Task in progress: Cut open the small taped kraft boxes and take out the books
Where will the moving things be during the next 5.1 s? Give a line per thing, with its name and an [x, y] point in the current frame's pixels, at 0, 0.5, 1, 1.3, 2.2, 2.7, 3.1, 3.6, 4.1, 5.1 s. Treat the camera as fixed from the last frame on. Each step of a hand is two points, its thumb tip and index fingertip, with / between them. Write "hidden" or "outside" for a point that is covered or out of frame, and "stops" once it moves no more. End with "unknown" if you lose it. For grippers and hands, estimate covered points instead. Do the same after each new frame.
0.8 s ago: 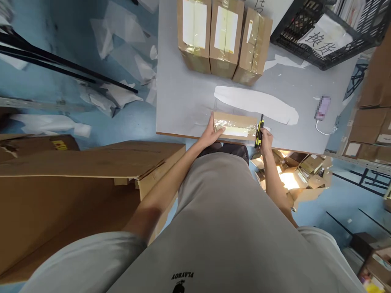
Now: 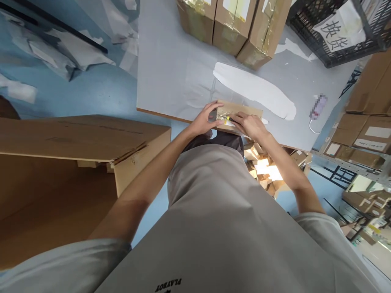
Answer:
yellow and black utility knife: [231, 120] [232, 117] [244, 119] [269, 123] [269, 121] [272, 122] [233, 124] [229, 123] [231, 129] [235, 142]
left hand: [224, 124]/[223, 106] [224, 124]/[223, 105] [224, 123]/[223, 105] [225, 123]/[223, 105] [216, 118]/[216, 105] [227, 101]/[229, 98] [229, 102]/[227, 100] [228, 103]/[227, 102] [226, 105]/[226, 104] [229, 107]/[227, 105]
right hand: [232, 122]/[227, 116] [233, 119]/[228, 114] [248, 121]/[245, 119] [270, 126]/[266, 124] [257, 117]/[257, 120] [265, 122]/[266, 116] [232, 128]/[232, 116] [229, 131]/[232, 119] [233, 139]/[231, 126] [237, 148]/[236, 137]

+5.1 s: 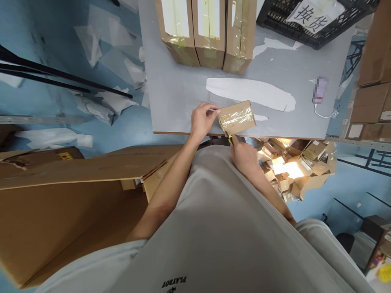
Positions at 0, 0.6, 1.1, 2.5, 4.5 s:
small taped kraft box: [236, 118] [233, 119] [231, 122] [232, 118] [226, 112]
yellow and black utility knife: [230, 139] [256, 128] [254, 129] [249, 126] [248, 108]
left hand: [221, 110]/[220, 109] [217, 117]/[219, 104] [222, 128]/[219, 105] [247, 133]/[251, 119] [211, 120]/[207, 106]
right hand: [236, 145]/[234, 136] [250, 125]/[251, 131] [248, 128]/[249, 134] [249, 132]/[250, 123] [246, 111]/[243, 105]

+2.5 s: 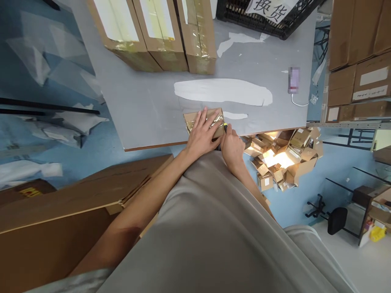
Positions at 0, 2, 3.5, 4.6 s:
small taped kraft box: [205, 123] [199, 117] [203, 117] [205, 114]
yellow and black utility knife: [225, 128] [221, 109] [233, 110] [227, 96]
left hand: [224, 136]/[226, 121] [184, 128]/[177, 113] [184, 128]/[183, 114] [195, 122]/[192, 116]
right hand: [226, 134]/[226, 124] [218, 113]/[216, 107] [239, 110]/[233, 110] [219, 98]/[220, 102]

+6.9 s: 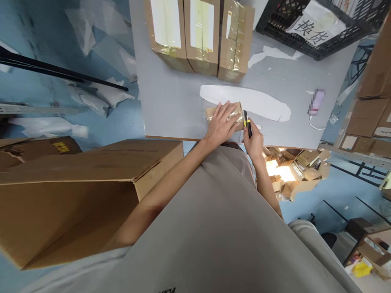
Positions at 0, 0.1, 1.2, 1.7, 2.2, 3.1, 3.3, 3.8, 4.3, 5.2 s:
small taped kraft box: [225, 117] [224, 117] [226, 118] [211, 124] [205, 123] [214, 121] stops
yellow and black utility knife: [247, 125] [246, 125] [247, 126] [240, 124] [234, 124] [252, 116] [251, 124] stops
left hand: [242, 124]/[242, 117] [241, 125]/[241, 117] [244, 131]/[243, 116] [214, 138]/[210, 119] [196, 131]/[190, 120] [193, 122]/[189, 124] [195, 118]/[191, 121] [196, 116]/[194, 127] unknown
right hand: [244, 126]/[243, 117] [245, 127]/[244, 116] [246, 134]/[248, 124] [233, 114]/[237, 123] [222, 118]/[232, 122] [242, 116]/[241, 118] [233, 118]/[236, 123] [231, 122]/[237, 125] [228, 125]/[233, 114] [227, 102]/[228, 108]

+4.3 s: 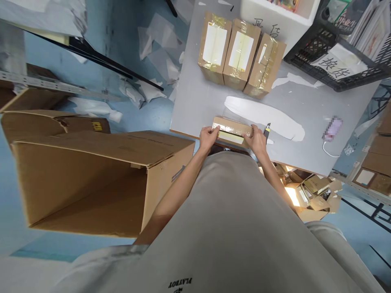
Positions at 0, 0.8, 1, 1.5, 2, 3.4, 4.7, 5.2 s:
right hand: [243, 135]/[251, 125] [247, 114]/[247, 119] [247, 115]/[248, 118] [252, 115]/[255, 117] [252, 113]/[252, 116] [250, 142]/[248, 138] [239, 138]/[240, 137] [240, 139]/[240, 138]

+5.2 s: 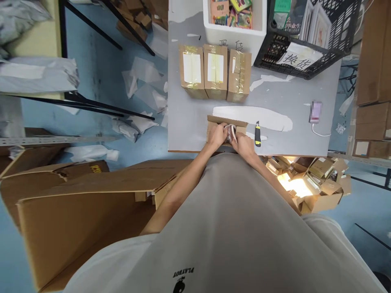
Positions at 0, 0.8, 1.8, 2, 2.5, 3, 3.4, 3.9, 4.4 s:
small taped kraft box: [227, 131] [220, 141] stops
small pink book: [231, 133] [236, 126] [229, 124] [227, 121] [226, 126] [217, 124] [227, 128] [228, 127] [239, 128]
left hand: [226, 128]/[229, 128] [206, 112]/[216, 115] [221, 123]/[217, 121] [223, 124]/[219, 118] [215, 135]/[215, 123] [209, 133]/[212, 132] [223, 142]/[219, 130] [225, 133]/[225, 135] [231, 130]/[229, 127]
right hand: [234, 140]/[234, 140] [247, 130]/[246, 133] [232, 144]/[225, 141] [229, 141]/[229, 136] [228, 133]/[229, 139] [222, 136]/[226, 126] [237, 134]/[234, 135] [242, 133]/[239, 124] [246, 129]/[240, 128]

